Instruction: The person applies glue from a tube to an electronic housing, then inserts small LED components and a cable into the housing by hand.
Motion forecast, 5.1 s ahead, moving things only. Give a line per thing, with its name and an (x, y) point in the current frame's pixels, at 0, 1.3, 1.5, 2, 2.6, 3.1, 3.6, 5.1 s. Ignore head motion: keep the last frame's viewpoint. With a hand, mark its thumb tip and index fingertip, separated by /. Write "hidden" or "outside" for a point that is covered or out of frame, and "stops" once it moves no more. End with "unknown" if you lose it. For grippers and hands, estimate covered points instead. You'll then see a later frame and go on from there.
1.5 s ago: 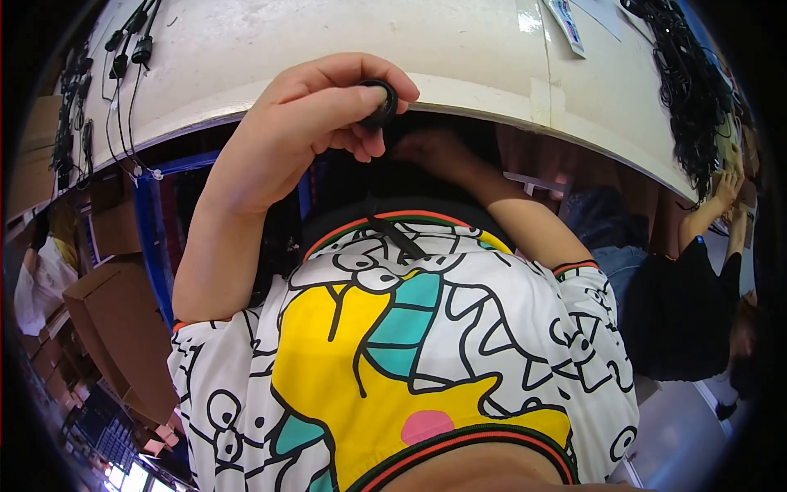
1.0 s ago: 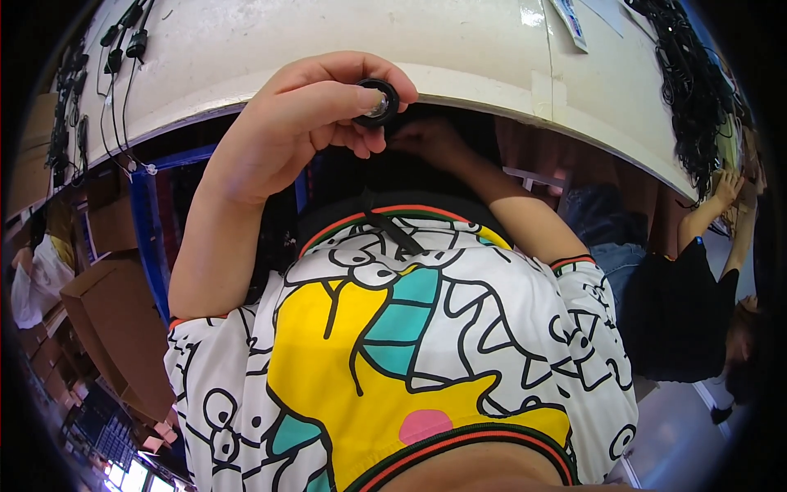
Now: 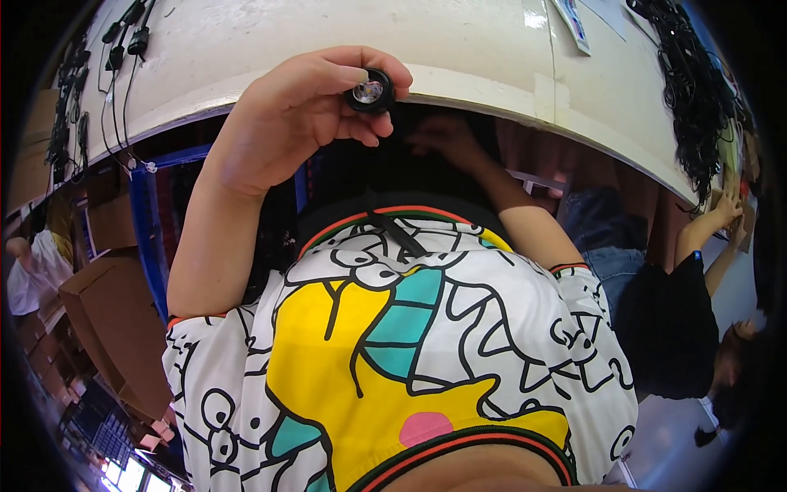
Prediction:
black lamp housing with stem and cable: (369, 92) (390, 114) (392, 124) (404, 87) (255, 68) (268, 84) (360, 70) (351, 86)
small clear lens: hidden hidden hidden hidden hidden outside (413, 2) (355, 82)
left hand: (354, 65)/(400, 83) (389, 98)/(422, 109) (387, 112)/(422, 115) (388, 101)/(434, 70) (261, 108)/(297, 41) (288, 110)/(305, 60) (359, 101)/(391, 77) (356, 119)/(383, 81)
right hand: (413, 141)/(413, 137) (404, 148)/(406, 145) (404, 152)/(407, 149) (407, 134)/(405, 130) outside outside (422, 20)/(414, 1) (464, 8)/outside

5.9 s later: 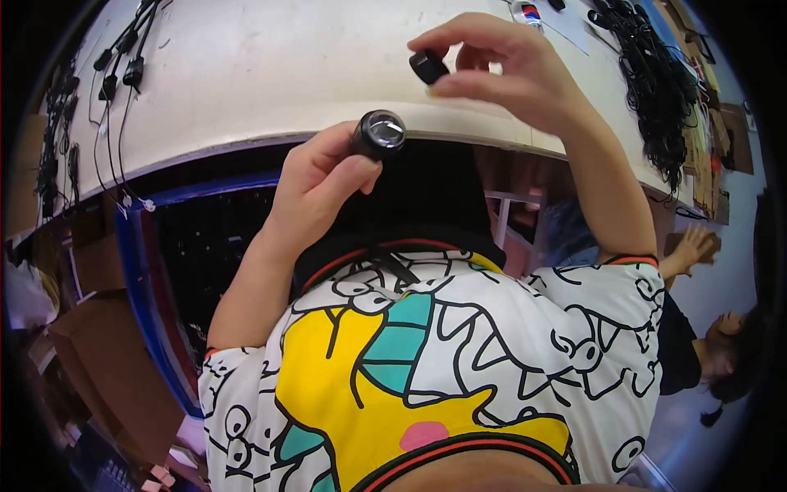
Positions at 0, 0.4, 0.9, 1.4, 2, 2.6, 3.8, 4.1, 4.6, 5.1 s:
black lamp housing with stem and cable: (381, 133) (412, 157) (425, 156) (425, 159) (215, 89) (268, 89) (622, 25) stops
black lamp housing with stem and cable: (107, 87) (107, 87) (107, 87) (107, 87) (107, 87) (107, 87) (107, 87) (93, 86) (73, 85) (103, 172)
black ring cap: (428, 66) (430, 147) (450, 146) (450, 145) (204, 72) (259, 69) hidden hidden hidden hidden
left hand: (372, 159)/(388, 139) (409, 176)/(418, 152) (427, 179)/(428, 152) (445, 184)/(431, 159) (241, 112)/(259, 62) (250, 91)/(294, 53) (66, 141)/(64, 130) (118, 73)/(109, 79) unknown
right hand: (440, 82)/(421, 47) (447, 166)/(432, 121) (454, 185)/(456, 133) (455, 169)/(457, 135) (403, 170)/(386, 146) (389, 209)/(364, 178) unknown

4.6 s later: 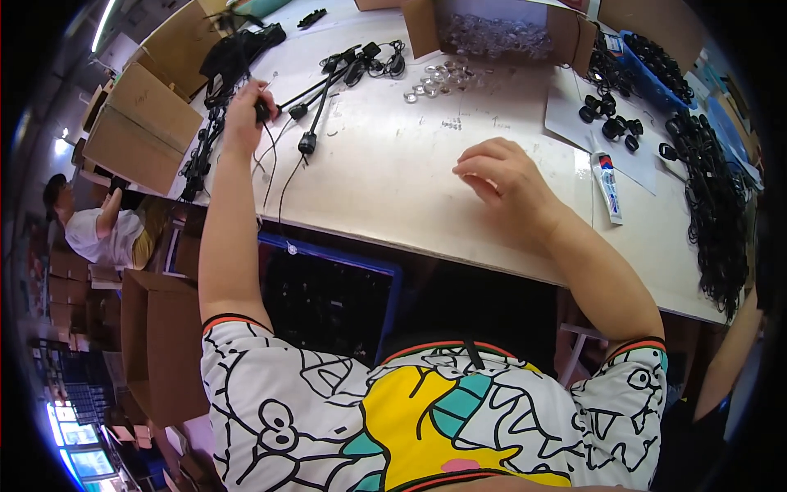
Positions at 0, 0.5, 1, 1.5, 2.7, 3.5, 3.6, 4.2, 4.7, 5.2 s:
black lamp housing with stem and cable: (262, 112) (312, 206) (400, 189) (497, 229) (414, 170) (469, 249) (478, 262) (509, 315) (526, 320) (523, 317)
left hand: (259, 80)/(270, 84) (340, 213)/(350, 217) (405, 218)/(430, 190) (494, 251)/(502, 244) (414, 218)/(431, 162) (488, 301)/(495, 279) (450, 283)/(455, 274) (473, 289)/(473, 287) (497, 287)/(500, 290) (498, 287)/(499, 283)
right hand: (475, 178)/(467, 173) (481, 223)/(468, 185) (494, 295)/(495, 289) (501, 252)/(511, 220) (485, 283)/(487, 259) (478, 282)/(484, 278) (484, 287)/(490, 284) (496, 294)/(493, 297) (513, 293)/(504, 302) (517, 290)/(516, 282)

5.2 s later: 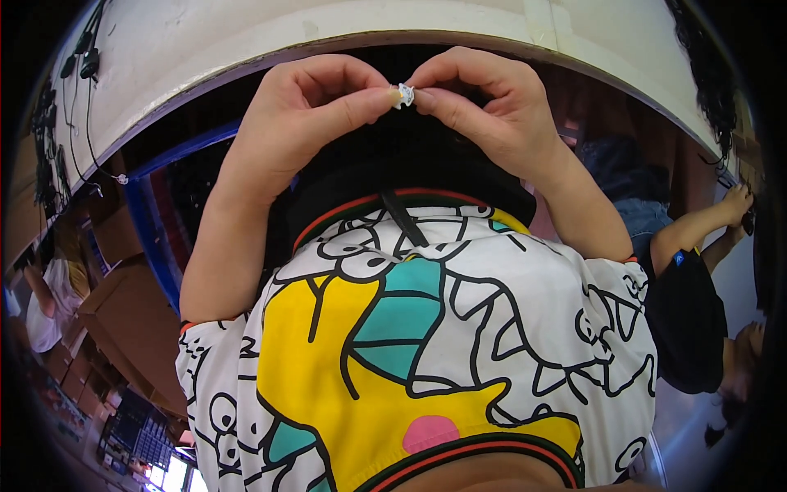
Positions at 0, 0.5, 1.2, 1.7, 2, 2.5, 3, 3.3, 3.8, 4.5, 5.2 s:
black lamp housing with stem and cable: (454, 139) (447, 135) (412, 128) (284, 49) (197, 39) (263, 67) (264, 143) (266, 139) (267, 136) (270, 113) (391, 95)
white glue tube: outside outside outside outside outside (399, 62) (351, 151) (354, 150) (355, 151) (327, 1) (519, 0)
left hand: (386, 100)/(388, 94) (376, 99)/(380, 94) (369, 83)/(376, 77) (296, 82)/(338, 21) (254, 14)/(258, 24) (350, 60)/(346, 27) (330, 136)/(318, 105) (333, 136)/(325, 107) (336, 136)/(327, 110) (355, 121)/(345, 92) (471, 122)/(458, 115)
right hand: (427, 97)/(420, 83) (423, 101)/(411, 83) (406, 93)/(393, 71) (389, 108)/(367, 111) unknown

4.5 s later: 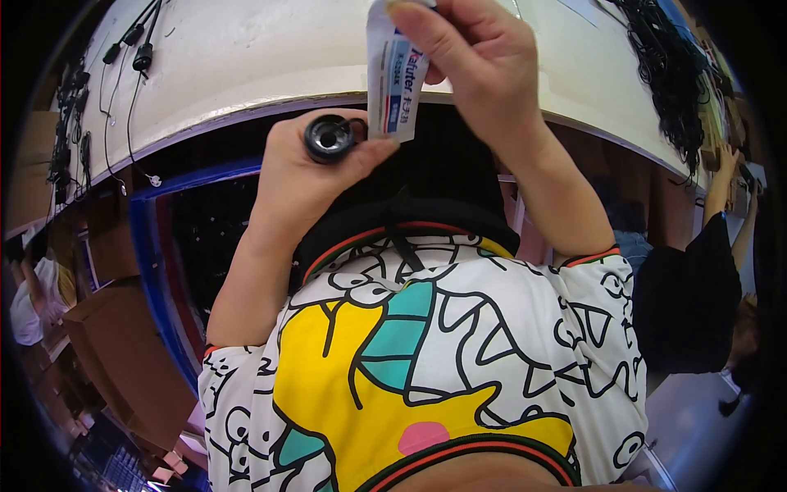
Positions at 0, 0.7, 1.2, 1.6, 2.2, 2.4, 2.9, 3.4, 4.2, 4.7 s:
black lamp housing with stem and cable: (328, 138) (425, 135) (412, 122) (335, 80) (331, 89) (335, 102) (331, 106) (327, 89) (273, 130) (290, 125)
white glue tube: (396, 61) (533, 77) (495, 41) (417, 71) (417, 92) (414, 101) (406, 105) (457, 65) (494, 87) (419, 105)
left hand: (396, 153)/(386, 131) (478, 159)/(468, 154) (460, 141)/(446, 127) (412, 87)/(398, 57) (397, 93)/(390, 77) (398, 98)/(391, 84) (394, 100)/(384, 88) (379, 114)/(359, 55) (314, 112)/(310, 132) (333, 129)/(318, 119)
right hand: (396, 38)/(398, 38) (499, 112)/(483, 101) (472, 51)/(456, 52) (420, 83)/(410, 93) (411, 87)/(422, 84) (398, 93)/(421, 89) (392, 87)/(418, 98) (445, 30)/(433, 58) (446, 39)/(486, 98) (371, 66)/(416, 120)

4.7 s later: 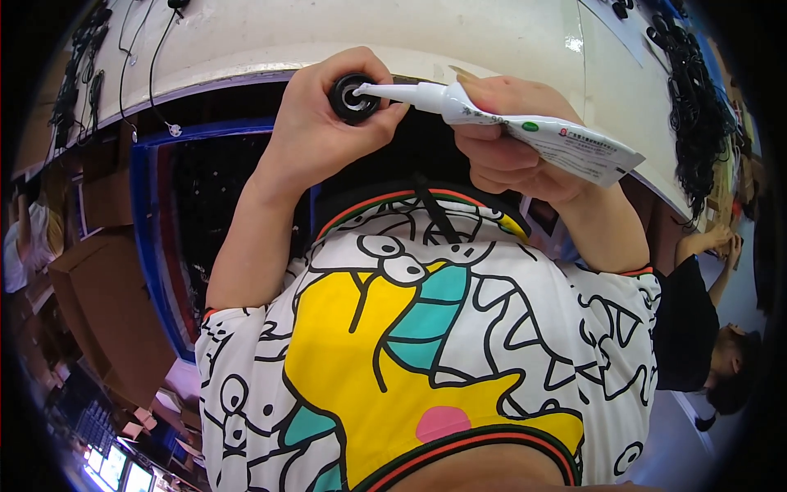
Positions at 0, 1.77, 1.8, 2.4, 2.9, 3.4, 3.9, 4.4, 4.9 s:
black lamp housing with stem and cable: (354, 98) (462, 30) (455, 26) outside (379, 33) (383, 76) (378, 78) (406, 60) (352, 66)
white glue tube: (523, 130) (596, 32) stops
left hand: (398, 113)/(387, 99) (483, 77)/(495, 5) (479, 70)/outside (416, 25)/outside (431, 82)/outside (390, 76)/(412, 63) (384, 78)/(408, 75) (406, 86)/(432, 39) (377, 98)/(380, 50)
right hand: (471, 69)/(501, 134) (578, 35)/(574, 36) (551, 76)/(542, 69) (392, 127)/(387, 115) (380, 126)/(380, 119) (389, 132)/(387, 137) (389, 138)/(389, 145) (389, 136)/(390, 140) (406, 124)/(408, 120)

